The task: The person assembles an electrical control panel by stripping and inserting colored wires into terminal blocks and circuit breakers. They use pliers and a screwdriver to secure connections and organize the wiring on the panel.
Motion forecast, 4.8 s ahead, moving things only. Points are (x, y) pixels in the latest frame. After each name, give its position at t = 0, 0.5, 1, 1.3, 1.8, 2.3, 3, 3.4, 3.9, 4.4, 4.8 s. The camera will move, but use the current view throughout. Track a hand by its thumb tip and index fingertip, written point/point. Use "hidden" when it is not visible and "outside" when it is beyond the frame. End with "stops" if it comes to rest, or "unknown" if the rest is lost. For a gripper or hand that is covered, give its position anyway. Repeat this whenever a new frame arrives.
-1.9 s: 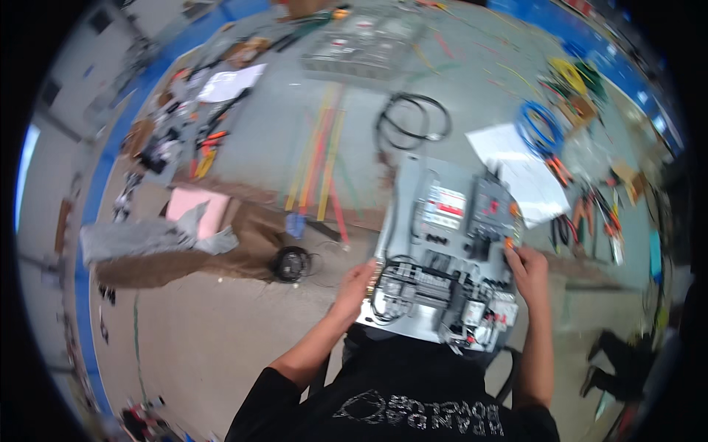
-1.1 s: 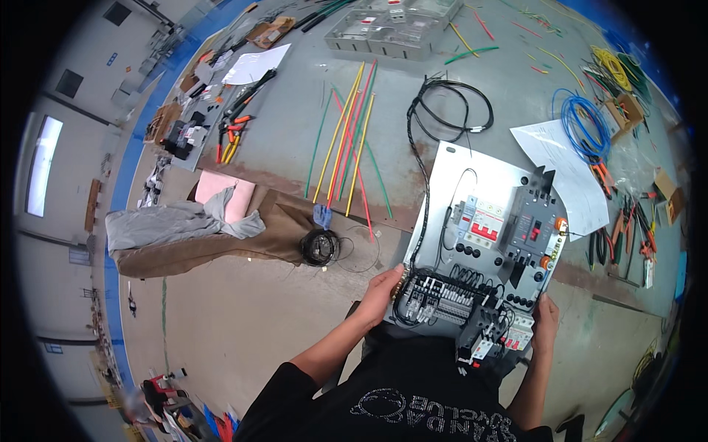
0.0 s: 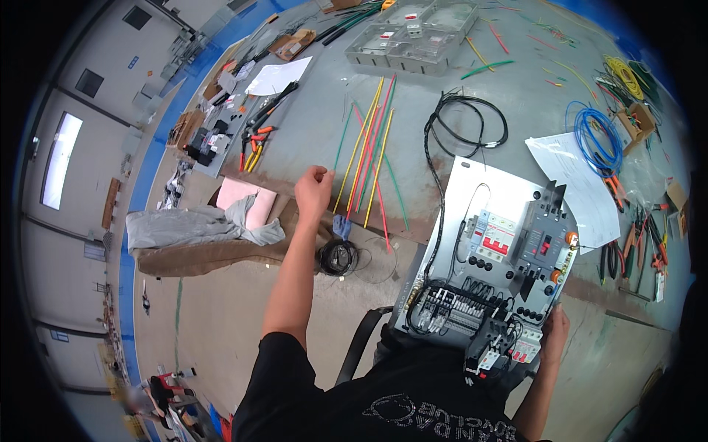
yellow wire: (362, 159) (362, 159) (362, 159) (362, 159) (362, 159) (364, 155) (358, 149) (351, 148) (355, 142) (377, 145) (360, 145)
left hand: (332, 172)/(325, 173) (328, 157)/(322, 160) (341, 158)/(337, 154) (359, 156)/(347, 160) (364, 159)/(355, 163) (362, 155)/(352, 158) (357, 151)/(347, 150) (350, 149)/(341, 148) (353, 146)/(348, 146) (372, 152)/(366, 152) (349, 146)/(343, 150)
right hand: (559, 305)/(550, 320) (556, 307)/(544, 322) (555, 307)/(546, 323) (557, 307)/(547, 322) (555, 306)/(543, 318) (553, 308)/(542, 318) (552, 307)/(541, 316) (553, 306)/(540, 314) (553, 308)/(539, 311) stops

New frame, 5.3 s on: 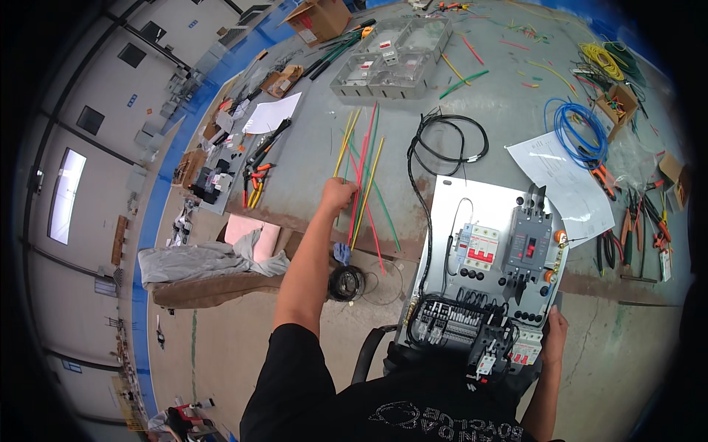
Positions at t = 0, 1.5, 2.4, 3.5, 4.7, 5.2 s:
electrical control panel: (485, 272) (481, 272) (500, 278) stops
green, red and yellow wire bundle: (358, 190) (363, 185) (493, 255) (502, 266) stops
left hand: (356, 184)/(351, 192) (365, 188)/(356, 189) (471, 273)/(473, 284) (485, 275)/(494, 283) (483, 278)/(496, 285) (483, 279)/(494, 289)
right hand: (554, 306)/(540, 308) (552, 307)/(538, 309) (635, 143)/(586, 117) (532, 247)/(516, 244) (523, 251)/(519, 252) (514, 253)/(526, 265)

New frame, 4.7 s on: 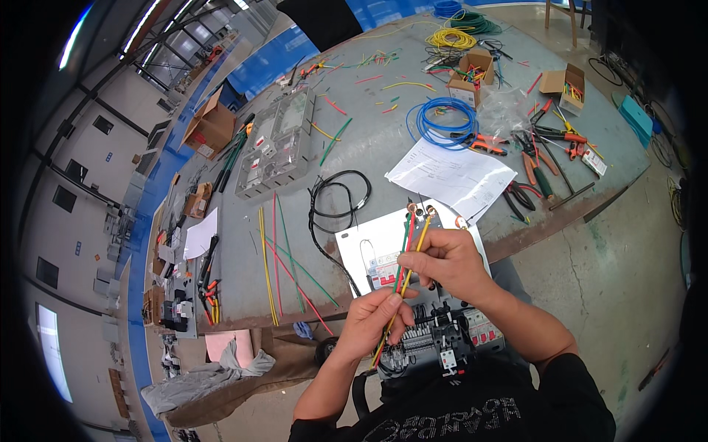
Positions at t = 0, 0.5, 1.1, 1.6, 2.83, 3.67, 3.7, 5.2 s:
green, red and yellow wire bundle: (400, 282) (402, 283) (405, 285) (403, 282) (400, 290) (409, 298) (410, 299) (403, 306)
left hand: (395, 295)/(414, 294) (394, 296)/(414, 298) (398, 299)/(416, 295) (401, 291)/(410, 284) (400, 295)/(408, 285) (406, 304)/(411, 287) (407, 304)/(411, 286) (402, 312)/(418, 298)
right hand: (403, 260)/(405, 262) (397, 265)/(418, 267) (403, 253)/(405, 267) (401, 255)/(401, 267) (418, 252)/(395, 265) (444, 276)/(411, 290) (446, 277)/(412, 291) (469, 321)/(433, 330)

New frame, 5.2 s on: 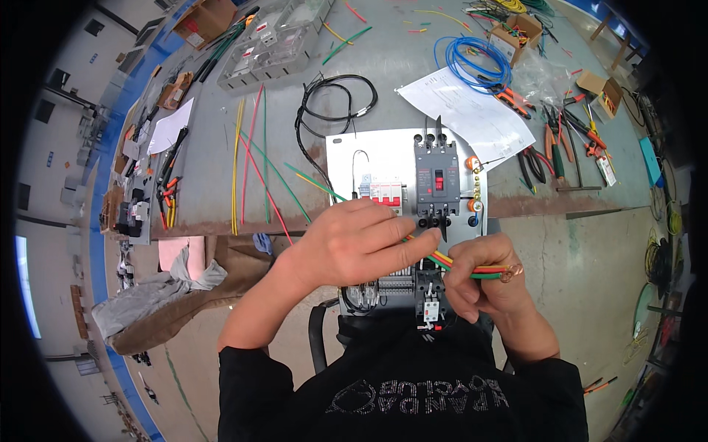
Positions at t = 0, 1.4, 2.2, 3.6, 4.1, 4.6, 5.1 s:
green, red and yellow wire bundle: (412, 241) (380, 200) (382, 224) (379, 252) (373, 257) (362, 248) (360, 248)
left hand: (401, 247)/(430, 234) (395, 241)/(416, 232) (388, 235)/(429, 219) (391, 277)/(405, 269) (397, 279)/(408, 269) (381, 267)/(391, 255) (389, 263)/(398, 250)
right hand: (501, 282)/(443, 280) (444, 275)/(432, 297) (434, 245)/(429, 290) (442, 253)/(439, 297) (449, 248)/(438, 284) (461, 248)/(454, 226) (424, 269)/(420, 248)

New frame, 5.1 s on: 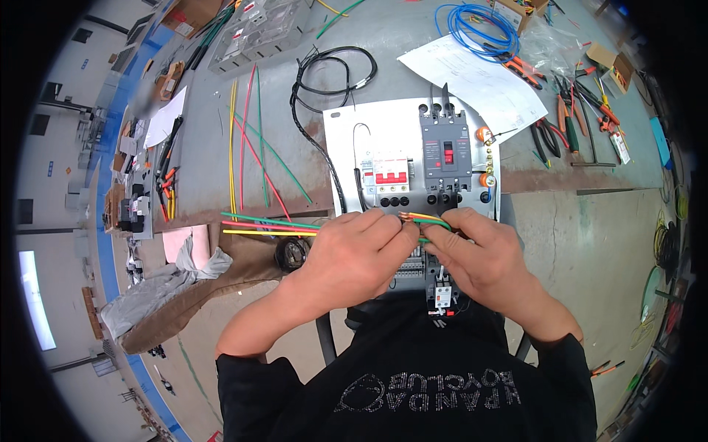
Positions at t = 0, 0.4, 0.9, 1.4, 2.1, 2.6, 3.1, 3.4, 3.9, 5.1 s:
green, red and yellow wire bundle: (363, 231) (380, 239) (389, 246) (379, 244) (367, 226) (366, 221) (368, 214) (363, 159) (361, 173) (364, 171)
left hand: (396, 246)/(405, 232) (399, 258)/(414, 239) (407, 268)/(424, 251) (403, 260)/(420, 246) (402, 228)/(409, 219) (399, 219)/(404, 211) (402, 211)/(408, 202) (415, 159)/(410, 158) (409, 169)/(404, 171) (401, 158)/(396, 162)
right hand: (434, 252)/(429, 230) (458, 254)/(447, 240) (477, 268)/(455, 271) (470, 258)/(451, 252) (434, 230)/(441, 221) (431, 218)/(443, 212) (435, 208)/(445, 203) (450, 159)/(457, 149) (442, 168)/(449, 158) (428, 158)/(434, 152)

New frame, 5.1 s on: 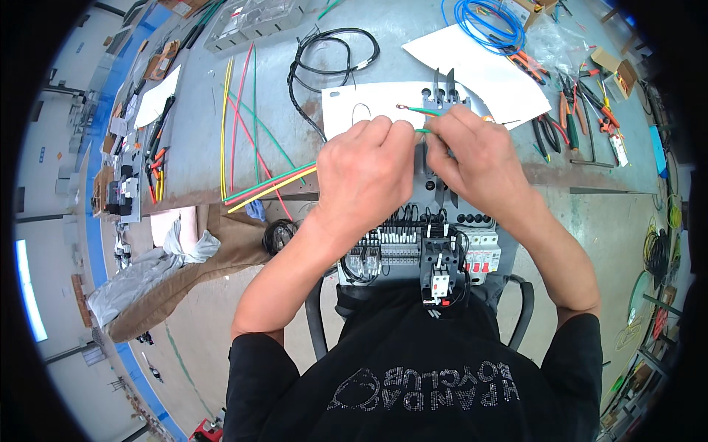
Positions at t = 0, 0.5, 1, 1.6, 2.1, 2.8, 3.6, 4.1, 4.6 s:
green, red and yellow wire bundle: (365, 150) (370, 133) (383, 168) (421, 266) (409, 214) (415, 223) (379, 174) (304, 103) (298, 84)
left hand: (404, 140)/(399, 143) (405, 115)/(401, 120) (423, 168)/(425, 156) (423, 280)/(454, 247) (418, 206)/(423, 194) (427, 224)/(438, 206) (418, 166)/(421, 155) (343, 89)/(343, 81) (324, 74)/(324, 70)
right hand: (432, 141)/(439, 135) (430, 120)/(432, 105) (480, 116)/(442, 152) (534, 337)/(486, 328) (458, 262)/(433, 246) (498, 232)/(457, 270) (494, 157)/(456, 156) (507, 158)/(496, 156) (578, 154)/(577, 156)

